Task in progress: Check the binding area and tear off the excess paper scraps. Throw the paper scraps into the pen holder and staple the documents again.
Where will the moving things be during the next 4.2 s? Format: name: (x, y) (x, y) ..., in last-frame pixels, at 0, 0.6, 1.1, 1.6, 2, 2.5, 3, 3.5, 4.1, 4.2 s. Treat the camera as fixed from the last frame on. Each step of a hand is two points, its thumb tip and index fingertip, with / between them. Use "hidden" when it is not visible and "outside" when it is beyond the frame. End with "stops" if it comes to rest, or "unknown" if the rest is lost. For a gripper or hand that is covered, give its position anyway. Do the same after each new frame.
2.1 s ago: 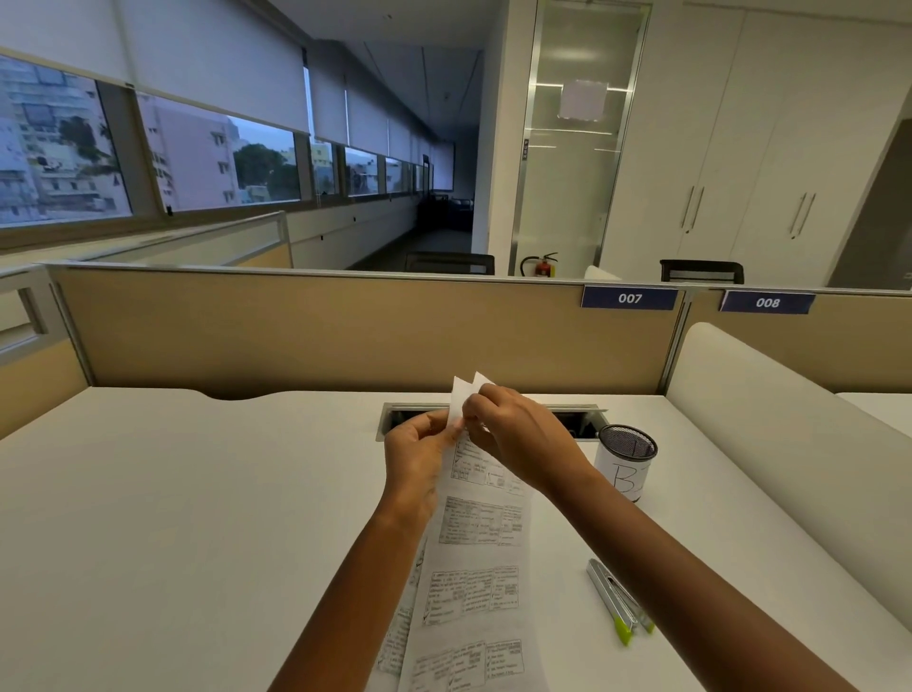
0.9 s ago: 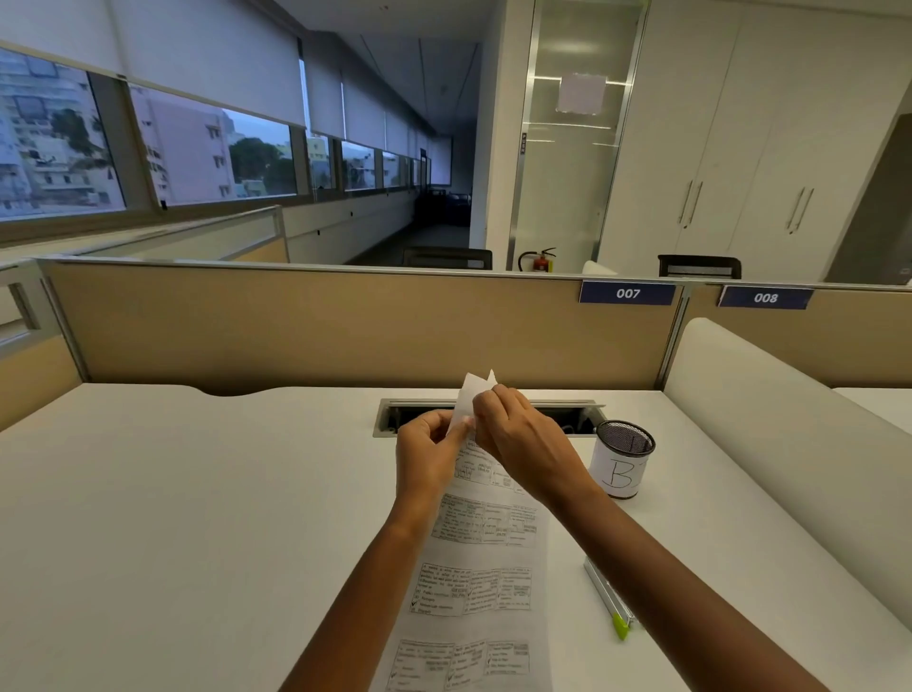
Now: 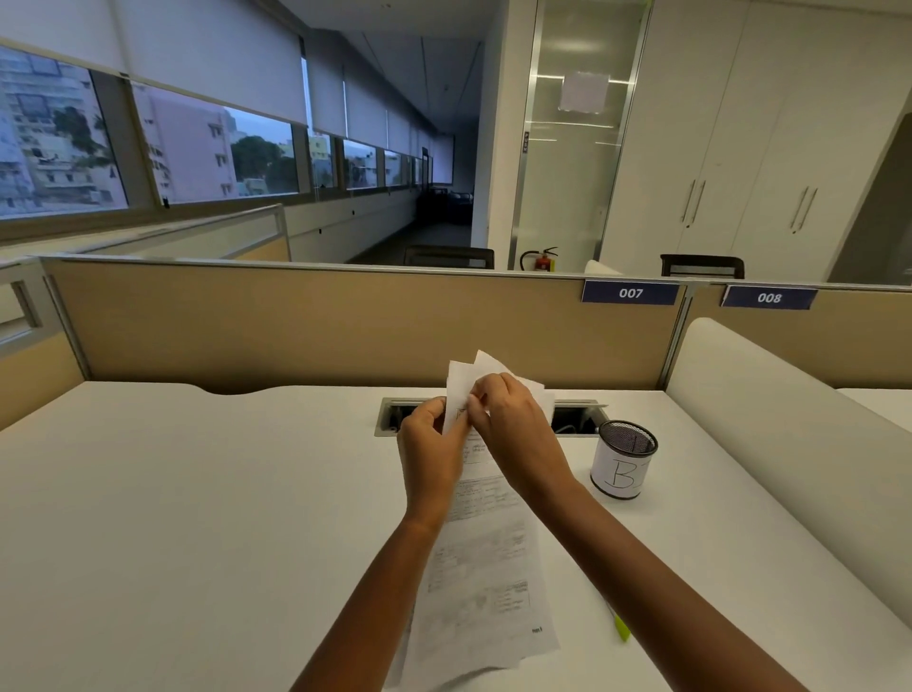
stack of printed documents: (482, 525) (478, 508) (463, 495) (470, 480) (472, 469) (471, 454) (482, 484) (480, 482) (475, 454) (475, 471)
left hand: (470, 399)/(470, 411) (412, 414)/(408, 410) (402, 417)/(400, 416) (407, 413)/(404, 409) (397, 403)/(397, 393) (423, 453)/(418, 441) (407, 506)/(423, 497) (392, 499)/(405, 497) (422, 479)/(417, 465) (434, 466)/(413, 450)
right hand: (468, 394)/(471, 389) (544, 449)/(538, 462) (634, 445)/(621, 455) (637, 429)/(636, 436) (527, 452)/(525, 439) (536, 457)/(529, 452) (555, 492)/(549, 498) (558, 490)/(562, 501) (537, 487)/(536, 478) (532, 485)/(539, 467)

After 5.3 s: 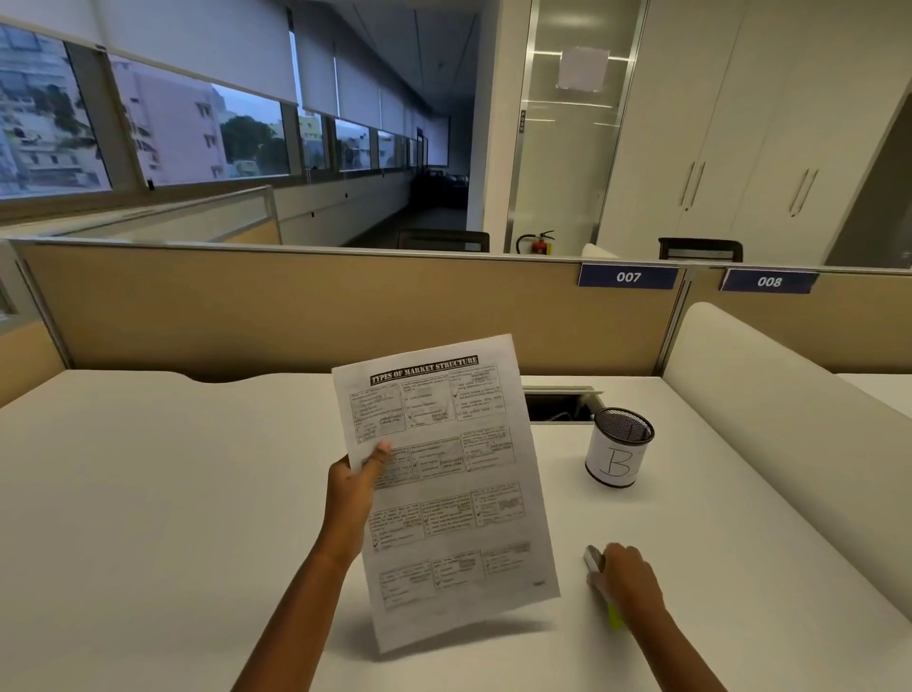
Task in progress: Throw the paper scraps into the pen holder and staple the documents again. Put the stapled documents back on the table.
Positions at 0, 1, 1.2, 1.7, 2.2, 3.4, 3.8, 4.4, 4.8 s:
stack of printed documents: (446, 488) (450, 485) (455, 482) (476, 482) (477, 488) (458, 497) (441, 500) (453, 486) (454, 481)
silver and green stapler: (603, 582) (528, 400) (527, 350) (483, 323) (474, 338) (515, 344) (581, 509) (611, 566) (611, 566)
left hand: (388, 441)/(394, 438) (407, 427)/(412, 431) (421, 425)/(427, 426) (437, 429)/(441, 427) (443, 428)/(447, 427) (418, 391)/(413, 385) (377, 392)/(388, 406) (385, 380)/(400, 392) (382, 379)/(388, 379)
right hand: (589, 570)/(603, 567) (530, 388)/(520, 385) (529, 349)/(530, 323) (485, 333)/(481, 302) (470, 348)/(461, 318) (505, 339)/(515, 314) (577, 495)/(583, 500) (564, 518)/(579, 516) (533, 525)/(523, 519)

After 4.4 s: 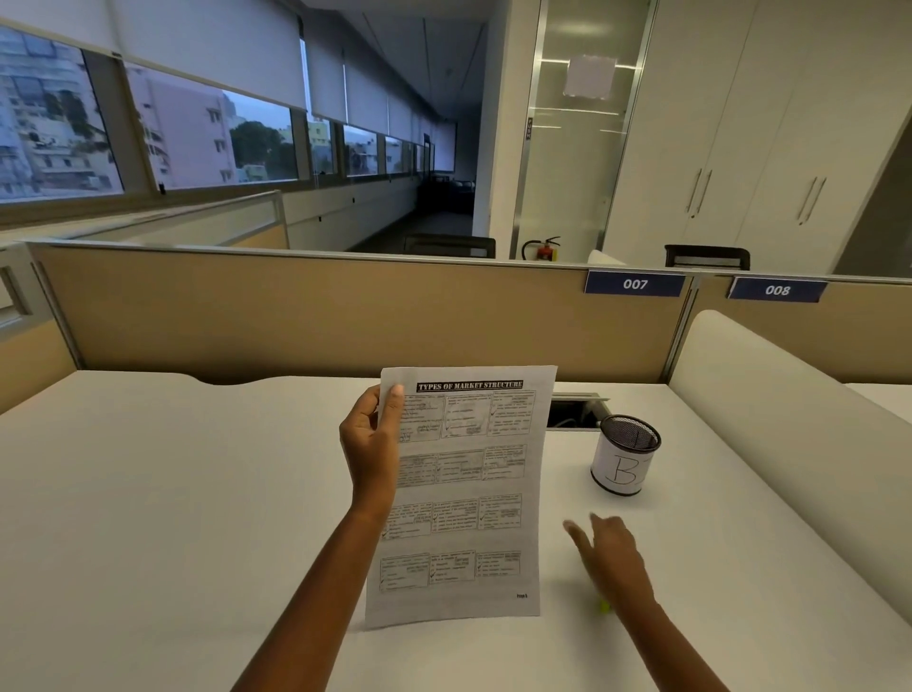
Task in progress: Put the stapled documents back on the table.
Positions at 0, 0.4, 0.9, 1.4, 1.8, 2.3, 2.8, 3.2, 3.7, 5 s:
stack of printed documents: (460, 491) (461, 486) (415, 447) (328, 433) (311, 428) stops
left hand: (393, 385)/(408, 397) (391, 383)/(397, 384) (348, 499)/(352, 503) (265, 454)/(266, 454) (250, 449)/(248, 448) (240, 454)/(252, 451) (274, 457)/(260, 442) (346, 457)/(346, 487) (403, 506)/(387, 531) (345, 458)/(328, 426)
right hand: (569, 525)/(585, 523) (539, 532)/(529, 525) (487, 495)/(481, 487) (383, 457)/(385, 456) (359, 455)/(360, 458) (351, 448)/(369, 438) (360, 452)/(379, 442) (444, 476)/(450, 461) (590, 601)/(596, 568) (372, 456)/(380, 437)

